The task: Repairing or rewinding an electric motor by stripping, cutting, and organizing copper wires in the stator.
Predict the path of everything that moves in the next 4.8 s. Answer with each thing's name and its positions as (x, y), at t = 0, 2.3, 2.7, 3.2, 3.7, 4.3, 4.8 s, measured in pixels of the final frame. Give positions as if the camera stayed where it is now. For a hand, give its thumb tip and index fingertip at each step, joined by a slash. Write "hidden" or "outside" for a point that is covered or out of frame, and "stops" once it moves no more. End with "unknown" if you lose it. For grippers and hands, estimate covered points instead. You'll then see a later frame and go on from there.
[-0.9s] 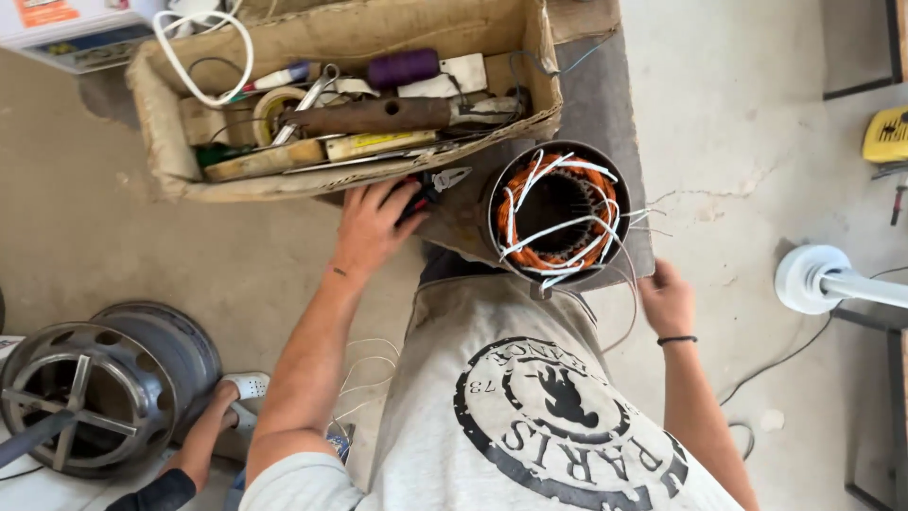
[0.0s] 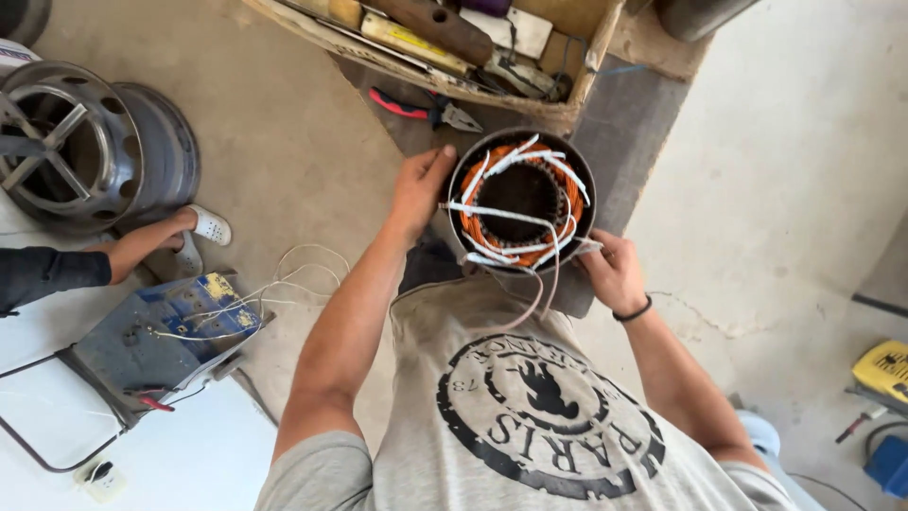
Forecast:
copper-wound stator in dark round housing: (519, 202) outside (31, 339) (220, 108) outside outside outside
left hand: (452, 152)/(458, 174) outside outside (153, 2)/(122, 17) outside outside outside
right hand: (581, 242)/(576, 252) outside (38, 392)/(49, 420) (232, 170)/(221, 203) outside/(487, 10) outside outside

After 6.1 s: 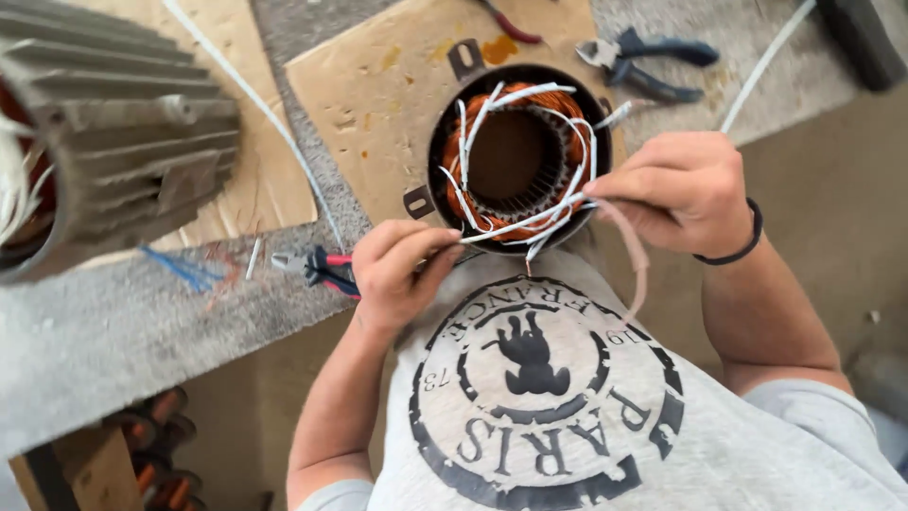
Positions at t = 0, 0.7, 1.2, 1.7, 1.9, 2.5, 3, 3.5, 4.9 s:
copper-wound stator in dark round housing: (519, 159) (519, 159) (519, 159) (519, 159) (519, 159) (524, 151) (521, 154) (526, 152) (458, 177)
left hand: (459, 242)/(452, 235) (471, 222)/(457, 216) (462, 212)/(441, 181) (455, 207)/(461, 199) (455, 204)/(460, 198) (474, 213)/(453, 197) (472, 213)/(451, 193) (472, 206)/(447, 179) (431, 243)/(419, 231)
right hand: (594, 211)/(586, 190) (577, 243)/(567, 238) (578, 260)/(551, 258) (576, 254)/(555, 255) (575, 255)/(558, 256) (578, 251)/(555, 252) (581, 254)/(554, 248) (584, 231)/(572, 228) outside

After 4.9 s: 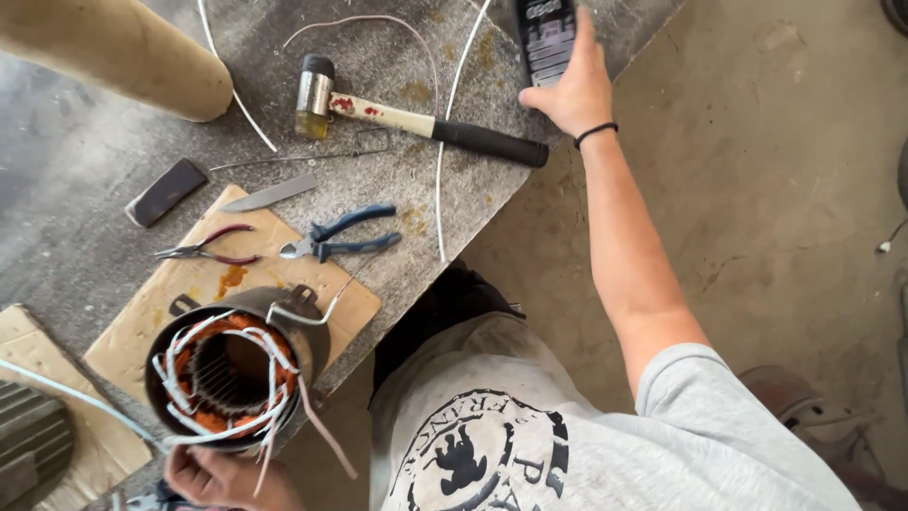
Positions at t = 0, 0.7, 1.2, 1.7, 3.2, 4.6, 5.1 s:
black smartphone: (546, 38) (542, 115) (451, 90) (441, 85) (433, 64) (424, 69) (431, 71)
left hand: (202, 446)/(189, 441) (239, 423)/(235, 425) (228, 430)/(215, 420) (237, 421)/(216, 417) (244, 431)/(247, 434) (242, 434)/(249, 442) (248, 434)/(248, 450)
right hand: (521, 92)/(587, 8) (507, 182)/(553, 107) (460, 139)/(463, 70) (455, 153)/(451, 72) (463, 114)/(451, 43) (443, 114)/(437, 52) (433, 121)/(445, 53)

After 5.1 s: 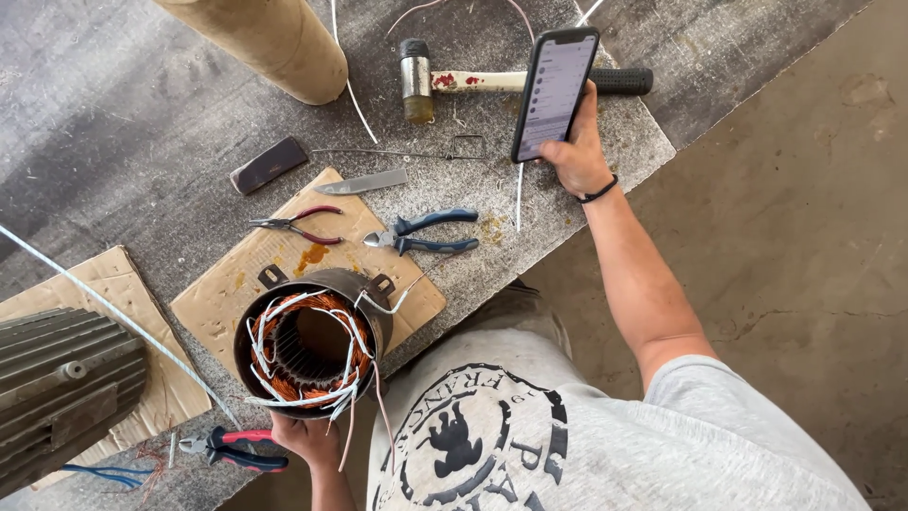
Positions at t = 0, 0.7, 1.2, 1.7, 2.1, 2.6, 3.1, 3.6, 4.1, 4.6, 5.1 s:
copper-wound stator in dark round housing: (311, 342) (305, 344) (309, 343) (323, 343) (326, 342) (326, 344) (292, 355) (293, 355) (284, 358) (284, 358) (281, 352)
black smartphone: (555, 95) (546, 114) (547, 114) (506, 236) (507, 179) (498, 190) stops
left hand: (304, 406)/(303, 421) (299, 399)/(294, 393) (304, 406)/(302, 420) (306, 393)/(312, 398) (305, 393)/(294, 383) (303, 393)/(301, 391) (232, 440)/(221, 421) (261, 398)/(243, 390) (269, 396)/(252, 390) (264, 398)/(241, 396) (262, 393)/(243, 393)
right hand: (542, 142)/(569, 79) (588, 101)/(560, 81) (578, 103)/(556, 77) (520, 205)/(498, 191) (497, 185)/(500, 140) (502, 203)/(499, 131) (455, 281)/(447, 278) (277, 389)/(262, 379) (243, 396)/(241, 383) (243, 397)/(244, 388) (248, 387)/(246, 378)

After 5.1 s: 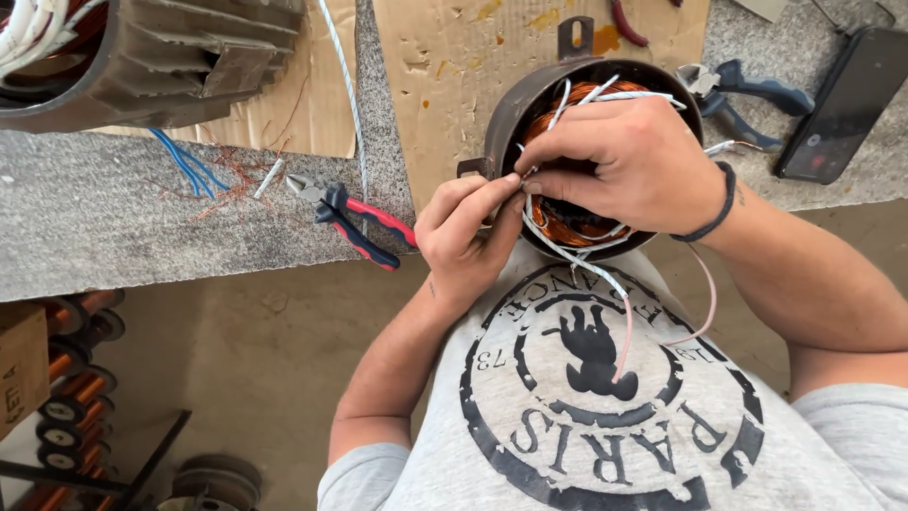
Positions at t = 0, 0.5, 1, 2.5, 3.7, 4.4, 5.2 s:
copper-wound stator in dark round housing: (593, 156) (586, 146) (580, 129) (636, 128) (578, 97) stops
blue-handled side cutters: (741, 101) (741, 101) (741, 101) (741, 101) (741, 101) (743, 99) (840, 148)
left hand: (515, 190)/(508, 179) (523, 196)/(515, 186) (518, 192)/(510, 181) (537, 209)/(533, 193) (350, 227)/(338, 202) (264, 185)/(253, 179) (213, 223)/(189, 210)
right hand: (525, 175)/(526, 163) (525, 190)/(527, 175) (526, 181)/(527, 179) (567, 178)/(583, 165) (817, 133)/(819, 160) (718, 147)/(771, 91) (849, 183)/(831, 118)

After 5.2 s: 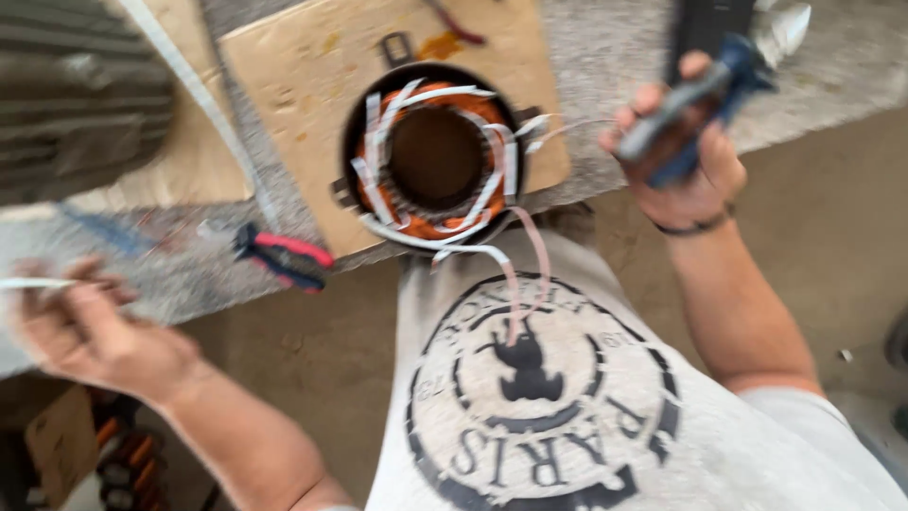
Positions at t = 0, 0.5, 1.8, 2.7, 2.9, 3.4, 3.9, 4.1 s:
blue-handled side cutters: (705, 99) (527, 248) (507, 252) (504, 252) (507, 247) (500, 253) (506, 256) (509, 255)
short white insulating sleeve: (36, 284) (447, 288) (452, 254) (454, 261) (457, 256) (466, 258) stops
left hand: (94, 288)/(67, 280) (441, 302)/(459, 284) (445, 267)/(456, 251) (441, 271)/(464, 261) (442, 267)/(465, 254) (454, 271)/(471, 259) stops
right hand: (709, 134)/(681, 73) (542, 258)/(524, 230) (527, 261)/(489, 217) (515, 261)/(477, 225) (520, 262)/(482, 225) (524, 265)/(489, 229) (521, 268)/(498, 237) (522, 271)/(496, 237)

